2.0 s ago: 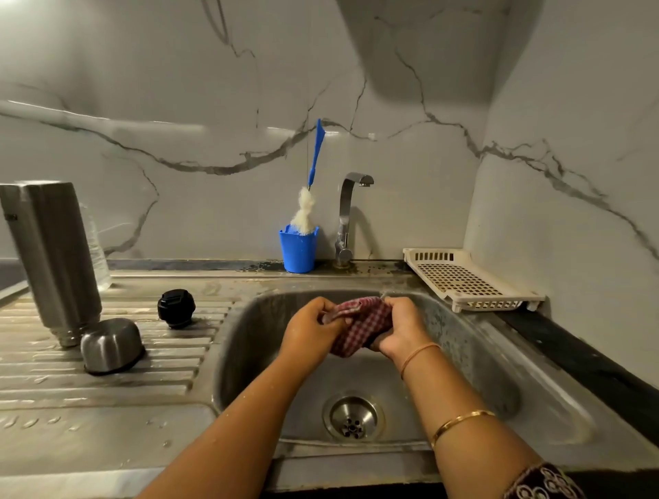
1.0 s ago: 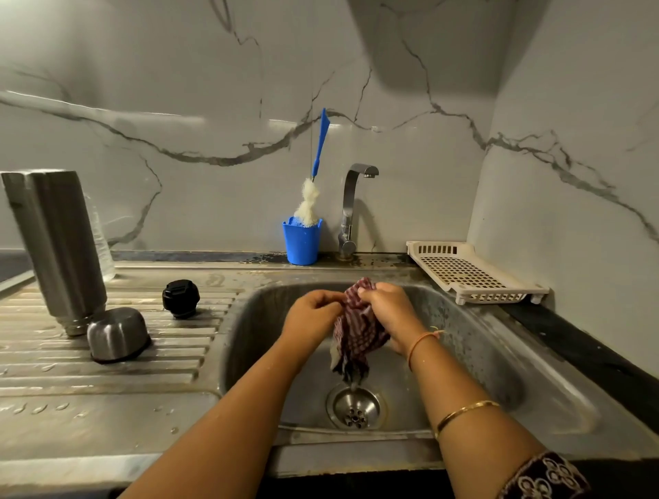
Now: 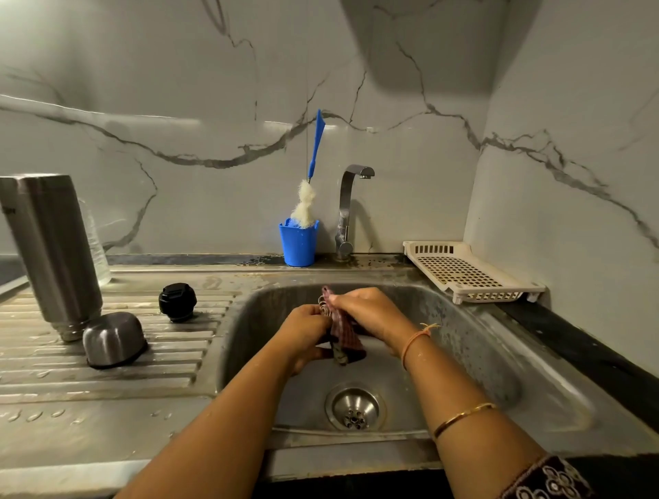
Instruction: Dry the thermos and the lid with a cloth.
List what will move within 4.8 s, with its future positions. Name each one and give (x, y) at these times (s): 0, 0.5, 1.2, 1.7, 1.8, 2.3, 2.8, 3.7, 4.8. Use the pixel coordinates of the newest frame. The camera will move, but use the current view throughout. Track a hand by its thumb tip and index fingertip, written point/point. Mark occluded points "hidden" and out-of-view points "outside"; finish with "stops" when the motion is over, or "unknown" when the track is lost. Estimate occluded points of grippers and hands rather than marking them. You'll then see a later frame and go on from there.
red checkered cloth: (342, 329) (322, 303) (363, 307) (460, 249) (463, 249) (464, 264) (464, 279) stops
left hand: (334, 324)/(345, 320) (316, 294)/(314, 297) (333, 310)/(309, 305) (335, 320)/(324, 316) (335, 320)/(324, 316) (336, 319)/(323, 314) (312, 294)/(314, 284) (39, 316)/(17, 297) (22, 259)/(22, 259)
right hand: (329, 296)/(329, 315) (348, 284)/(348, 281) (368, 307)/(363, 300) (470, 247)/(466, 235) (473, 250)/(469, 242) (434, 267)/(457, 272) (344, 282)/(351, 297) (212, 323)/(233, 316) (226, 319)/(228, 332)

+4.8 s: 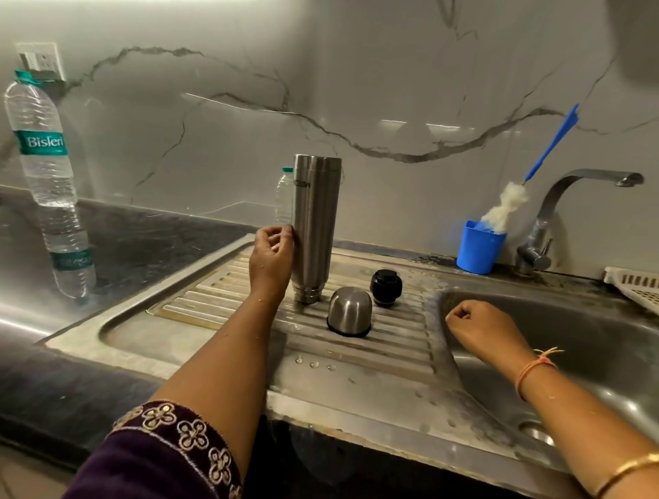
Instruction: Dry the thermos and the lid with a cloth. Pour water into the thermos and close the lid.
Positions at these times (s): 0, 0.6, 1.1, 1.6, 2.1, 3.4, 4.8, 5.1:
steel thermos body: (314, 228) (304, 230) (378, 265) (455, 314) (450, 294) (451, 300) stops
small clear plastic water bottle: (285, 206) (285, 206) (285, 206) (285, 206) (285, 206) (285, 206) (285, 206) (290, 220)
green bottle cap: (287, 170) (287, 170) (287, 170) (287, 170) (287, 170) (287, 170) (287, 170) (296, 180)
left hand: (289, 226)/(279, 226) (327, 247)/(296, 235) (353, 307)/(333, 241) (417, 310)/(453, 262) (309, 282)/(274, 244) (280, 258)/(265, 243) (311, 228)/(279, 226) (307, 230)/(277, 219)
right hand: (447, 315)/(447, 328) (440, 306)/(437, 318) (487, 258)/(462, 276) (471, 328)/(449, 311) (436, 324)/(456, 287) (522, 254)/(464, 267) (491, 252)/(449, 255) (497, 256)/(444, 253)

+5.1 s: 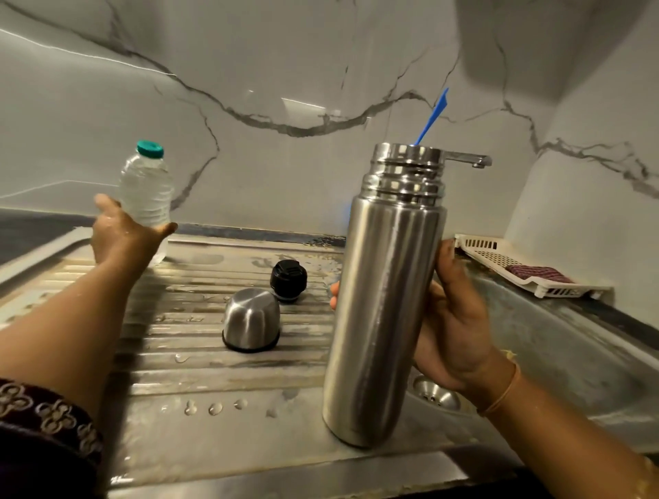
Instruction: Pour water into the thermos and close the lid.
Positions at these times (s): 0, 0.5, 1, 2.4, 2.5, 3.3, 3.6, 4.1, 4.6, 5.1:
steel thermos body: (385, 296) (396, 307) (407, 306) stops
small clear plastic water bottle: (146, 206) (124, 230) (57, 328) outside outside (644, 321) (646, 319) (632, 328) stops
green bottle cap: (150, 149) (89, 146) hidden outside outside (610, 198) (610, 187) (601, 383) (285, 417) (280, 438)
left hand: (175, 219)/(124, 206) (169, 239)/(91, 241) (179, 299)/outside outside outside/(654, 177) (601, 197)/(575, 180) (592, 190)/(561, 168) (556, 389)/(566, 366) (287, 441)/(279, 391) (283, 454)/(274, 360)
right hand: (438, 244)/(360, 240) (450, 255)/(370, 249) (503, 258)/(397, 238) (593, 350)/(581, 298) (570, 353)/(567, 308) (536, 344)/(538, 310) (541, 342)/(538, 310) (533, 344)/(538, 321) (536, 348)/(543, 324) (536, 344)/(546, 323)

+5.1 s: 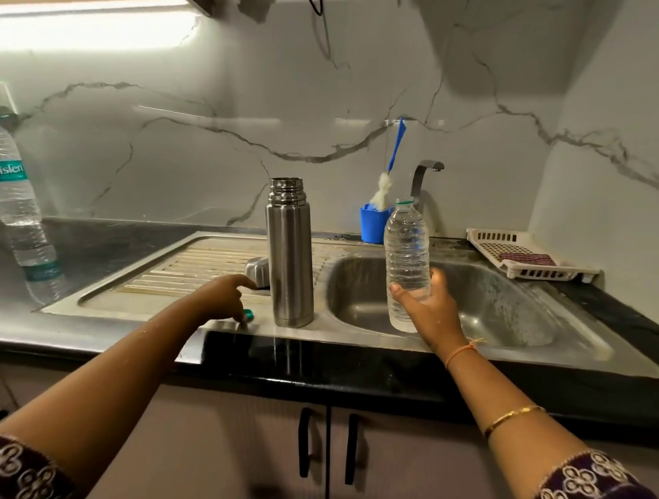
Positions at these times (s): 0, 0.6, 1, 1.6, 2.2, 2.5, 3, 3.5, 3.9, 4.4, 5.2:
steel thermos body: (290, 254) (303, 253) (368, 243) (362, 270) (363, 275) (362, 279) (366, 284) stops
small clear plastic water bottle: (408, 265) (411, 265) (432, 264) (426, 250) (417, 248) (425, 252) (435, 249) stops
left hand: (245, 320)/(254, 286) (329, 253)/(287, 233) (393, 244)/(355, 229) (384, 275)/(354, 256) (385, 281)/(355, 258) (381, 288)/(353, 264) (382, 296)/(354, 252) (384, 296)/(359, 259) (384, 298)/(357, 264) (383, 295)/(358, 268) (383, 294)/(359, 271)
right hand: (392, 283)/(411, 273) (395, 282)/(412, 270) (410, 279)/(432, 272) (412, 265)/(428, 255) (416, 271)/(434, 240) (428, 273)/(441, 241) (449, 265)/(457, 230) (451, 264)/(457, 229) stops

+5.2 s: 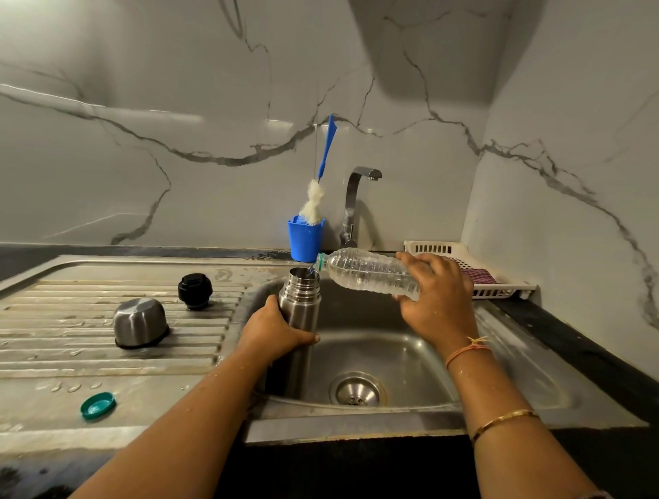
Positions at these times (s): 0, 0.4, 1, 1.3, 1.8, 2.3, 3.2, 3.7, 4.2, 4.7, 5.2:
left hand: (318, 336)/(287, 306) (318, 336)/(287, 303) (319, 335)/(287, 301) (318, 336)/(288, 300) (319, 336)/(289, 302) (319, 335)/(288, 304) (320, 328)/(288, 295) (319, 327)/(287, 292) (320, 328)/(289, 292) stops

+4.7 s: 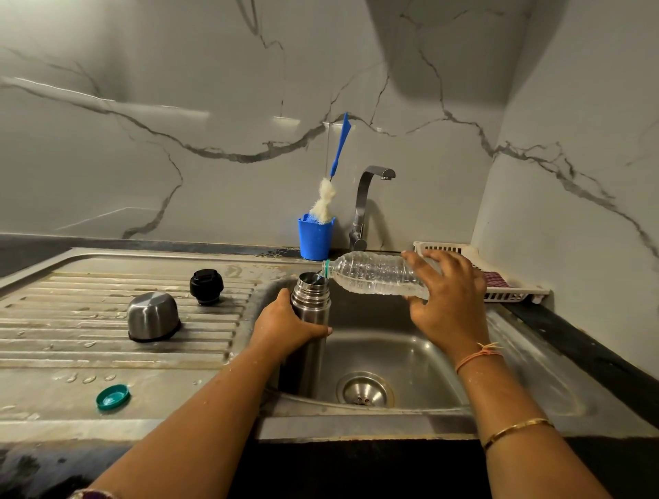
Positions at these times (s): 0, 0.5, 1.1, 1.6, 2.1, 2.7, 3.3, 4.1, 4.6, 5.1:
small clear plastic water bottle: (385, 275) (384, 274) (385, 275) (384, 275) (384, 276) (384, 275) (384, 276) (385, 273) (382, 268) (378, 257)
right hand: (417, 302)/(409, 254) (419, 299)/(410, 253) (420, 301)/(410, 252) (421, 300)/(409, 253) (420, 303)/(408, 254) (420, 302)/(408, 253) (420, 300)/(408, 252) (422, 301)/(407, 252) (419, 290)/(403, 246) (423, 273)/(397, 234)

